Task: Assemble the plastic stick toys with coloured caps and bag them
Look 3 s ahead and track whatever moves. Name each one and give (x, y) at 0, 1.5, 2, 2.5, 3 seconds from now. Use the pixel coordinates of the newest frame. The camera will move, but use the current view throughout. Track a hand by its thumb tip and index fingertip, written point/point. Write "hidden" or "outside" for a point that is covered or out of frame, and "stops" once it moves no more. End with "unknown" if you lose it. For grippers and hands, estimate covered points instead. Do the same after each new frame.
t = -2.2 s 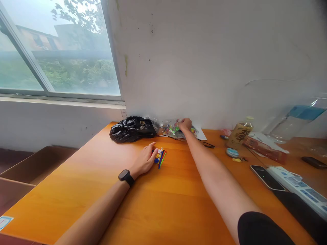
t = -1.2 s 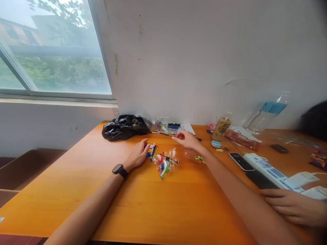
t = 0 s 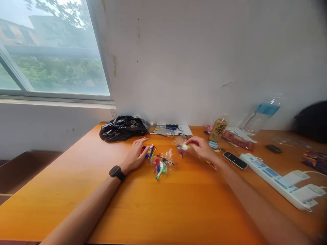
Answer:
clear bag of stick toys: (163, 164) (175, 157) (175, 156) (180, 156) (181, 150)
clear bag of stick toys: (182, 146) (217, 166) stops
clear bag of stick toys: (210, 164) (225, 172) (232, 172) stops
left hand: (149, 147)/(150, 140) (175, 160)/(173, 150) (173, 158)/(172, 148) (175, 153)/(172, 149) (188, 137)/(190, 138)
right hand: (191, 142)/(186, 143) (221, 155)/(224, 154) (177, 155)/(178, 146) (191, 147)/(193, 145) (189, 156)/(185, 147)

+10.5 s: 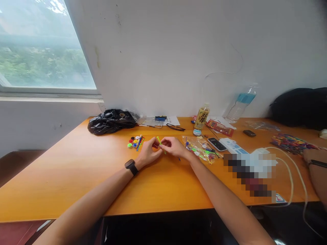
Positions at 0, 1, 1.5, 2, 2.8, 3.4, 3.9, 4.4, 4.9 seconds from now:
green round cap: (162, 149) (155, 143) (152, 139) stops
white plastic stick: (169, 144) (169, 144) (169, 144) (169, 144) (169, 144) (169, 144) (167, 142) (164, 140) (162, 139)
left hand: (162, 149)/(160, 148) (155, 145)/(154, 146) (146, 140)/(145, 137) (142, 141)/(142, 139) (150, 143)/(149, 137) (150, 145)/(151, 140) (151, 148)/(155, 142) (156, 151)/(159, 143) (158, 149)/(159, 140)
right hand: (160, 145)/(161, 145) (165, 143)/(165, 141) (171, 142)/(170, 141) (174, 142)/(173, 142) (172, 141)/(172, 140) (175, 138)/(177, 138) (171, 140)/(172, 142) (172, 141)/(172, 142) (161, 138)/(164, 140)

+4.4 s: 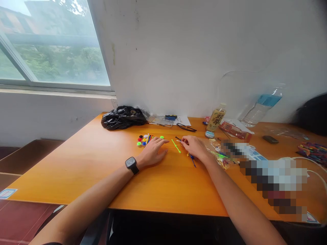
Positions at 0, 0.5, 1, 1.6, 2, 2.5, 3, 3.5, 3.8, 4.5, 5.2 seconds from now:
white plastic stick: (178, 141) (175, 139) (168, 148) (167, 143) (170, 145) (165, 152) (167, 148) (168, 144) stops
white round cap: hidden hidden (167, 148) hidden hidden hidden hidden (157, 140) hidden hidden hidden
black plastic stick: (178, 139) (178, 139) (178, 139) (178, 139) (178, 139) (178, 139) (178, 139) (179, 133) (167, 142) (167, 148) (169, 144)
black round cap: (182, 140) (182, 140) (182, 140) (182, 140) (182, 140) (182, 140) (182, 140) (172, 142) (167, 143) (162, 145) (158, 146)
left hand: (166, 150)/(170, 143) (169, 149)/(171, 139) (169, 150)/(168, 150) (169, 152)/(167, 154) (165, 151)/(163, 153) (161, 145)/(165, 143) (157, 143)/(159, 144) (155, 135)/(159, 133) (167, 146)/(170, 141) (168, 149)/(168, 148) (160, 148)/(159, 148)
right hand: (183, 141)/(182, 143) (173, 137)/(175, 139) (167, 148)/(168, 146) (165, 152)/(167, 150) (172, 146)/(169, 145) (168, 150)/(167, 151) (164, 149)/(162, 149) (183, 137)/(182, 138) (167, 140)/(169, 142) (166, 145)/(166, 145) (173, 142)/(170, 139)

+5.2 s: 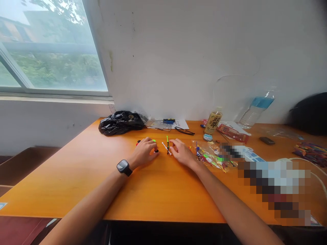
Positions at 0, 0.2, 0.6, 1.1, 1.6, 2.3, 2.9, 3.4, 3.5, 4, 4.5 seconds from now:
yellow plastic stick: (188, 154) (188, 154) (187, 155) (175, 138) (164, 143) (177, 141) (171, 147) stops
yellow round cap: hidden hidden hidden (175, 137) hidden hidden (158, 142) stops
blue plastic stick: (190, 164) (190, 164) (190, 164) (190, 164) (190, 164) (190, 164) (187, 161) (172, 141) (169, 143) (165, 150) (167, 151)
blue round cap: (191, 161) (191, 161) (191, 161) (191, 161) hidden hidden hidden (173, 143) (169, 144) (166, 148) (166, 150)
left hand: (159, 153)/(158, 153) (156, 151)/(158, 150) (156, 152)/(158, 153) (165, 148)/(166, 142) (166, 151)/(168, 148) (161, 147)/(163, 146) (159, 146)/(160, 145) (166, 150)/(169, 141) (167, 151)/(170, 142) (165, 150)/(168, 146) (166, 152)/(169, 150)
right hand: (172, 146)/(169, 143) (184, 143)/(184, 144) (189, 154)/(190, 153) (176, 139)/(177, 141) (165, 146)/(165, 147) (175, 143)/(175, 145) (190, 158)/(189, 156) (174, 141)/(176, 140) (170, 142)/(173, 142) (164, 147)/(166, 148) (165, 150)/(166, 144)

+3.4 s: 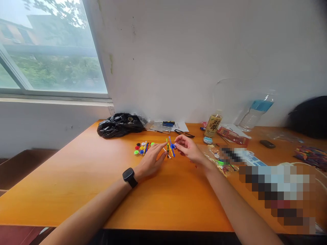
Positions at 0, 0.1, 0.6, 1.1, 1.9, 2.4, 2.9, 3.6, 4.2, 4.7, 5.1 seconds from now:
blue plastic stick: (172, 146) (169, 148) (165, 155) (166, 155) (174, 158) (170, 153) (170, 153) (170, 153) (170, 153) (169, 153) hidden
blue round cap: (173, 146) (168, 148) (165, 152) (166, 153) (161, 152) (159, 151) hidden hidden hidden hidden hidden
red plastic stick: (194, 160) (194, 160) (194, 160) (194, 160) (194, 160) hidden hidden (168, 159) (171, 148) (172, 150) (172, 151)
red round cap: (193, 161) (193, 161) (193, 161) (193, 161) hidden hidden hidden (168, 155) hidden hidden hidden
left hand: (166, 154)/(169, 144) (167, 154)/(170, 145) (165, 153)/(168, 149) (166, 156)/(168, 153) (168, 161)/(168, 162) (161, 153)/(161, 153) (159, 149)/(161, 148) (168, 157)/(169, 159) (165, 160)/(164, 161) (161, 156)/(165, 155) (161, 157)/(165, 155)
right hand: (174, 145)/(176, 143) (170, 146)/(172, 145) (164, 151)/(165, 151) (165, 154)/(165, 148) (168, 158)/(169, 159) (175, 147)/(175, 143) (189, 160)/(189, 156) (167, 155)/(168, 153) (170, 148)/(168, 149) (166, 154)/(164, 145) (166, 153)/(163, 149)

